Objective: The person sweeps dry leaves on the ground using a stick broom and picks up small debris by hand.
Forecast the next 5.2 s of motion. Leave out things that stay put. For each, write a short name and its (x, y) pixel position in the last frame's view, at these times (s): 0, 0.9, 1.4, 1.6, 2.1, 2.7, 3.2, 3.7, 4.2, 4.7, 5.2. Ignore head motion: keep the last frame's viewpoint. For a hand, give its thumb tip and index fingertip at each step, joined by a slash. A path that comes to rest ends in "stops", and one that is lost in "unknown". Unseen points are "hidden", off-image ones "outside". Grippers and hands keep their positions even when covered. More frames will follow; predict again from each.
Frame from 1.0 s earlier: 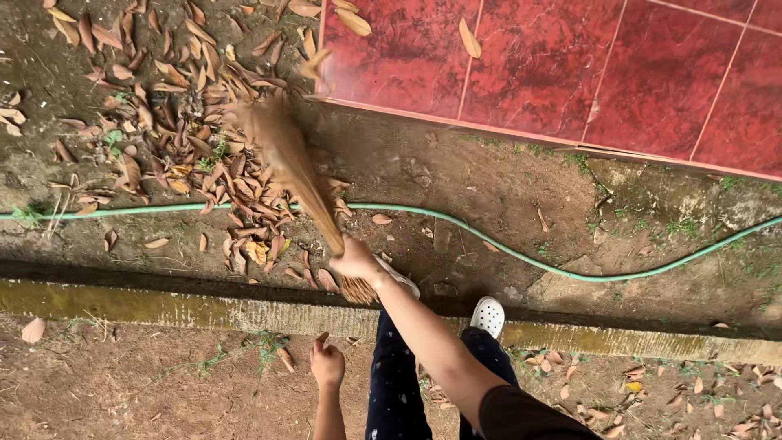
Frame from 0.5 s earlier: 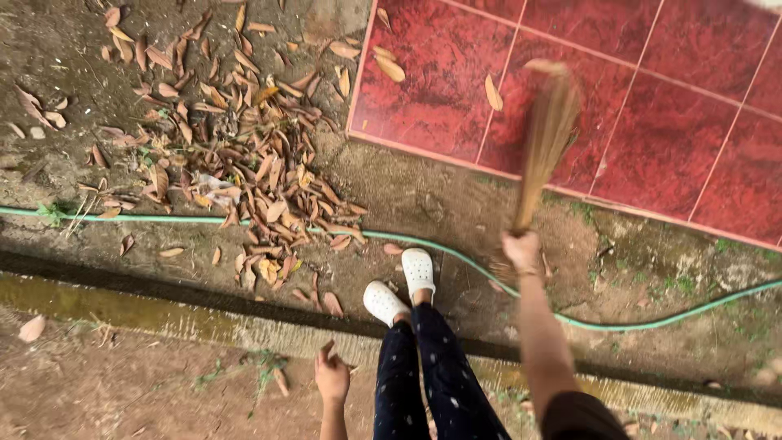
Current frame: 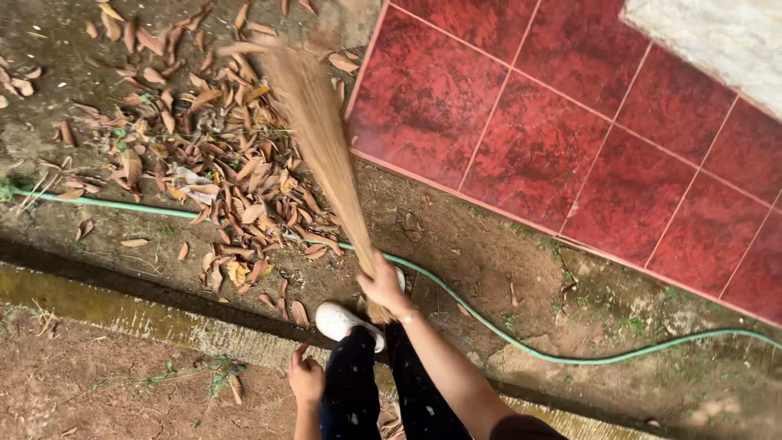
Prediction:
stick broom: (336, 177) (268, 213) outside outside outside outside hidden outside outside outside outside
pile of dry leaves: (226, 165) (193, 101) stops
left hand: (310, 354)/(306, 337) (109, 172)/(146, 177) outside outside outside unknown
right hand: (357, 275)/(366, 240) (376, 312)/(371, 255) (377, 88)/(388, 67) outside outside outside unknown

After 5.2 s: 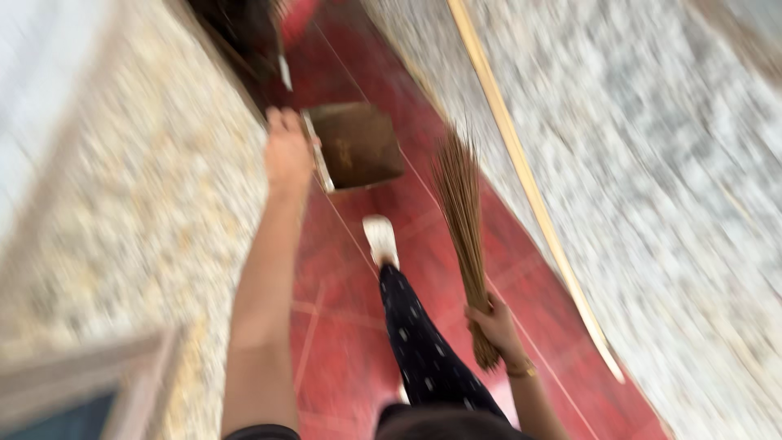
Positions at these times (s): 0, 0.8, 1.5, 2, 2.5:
stick broom: (469, 251) outside outside outside outside
rusty metal dustpan with wooden handle: (352, 147) outside outside outside outside
left hand: (315, 140)/(291, 118) outside outside outside outside
right hand: (467, 309)/(470, 299) outside outside outside outside

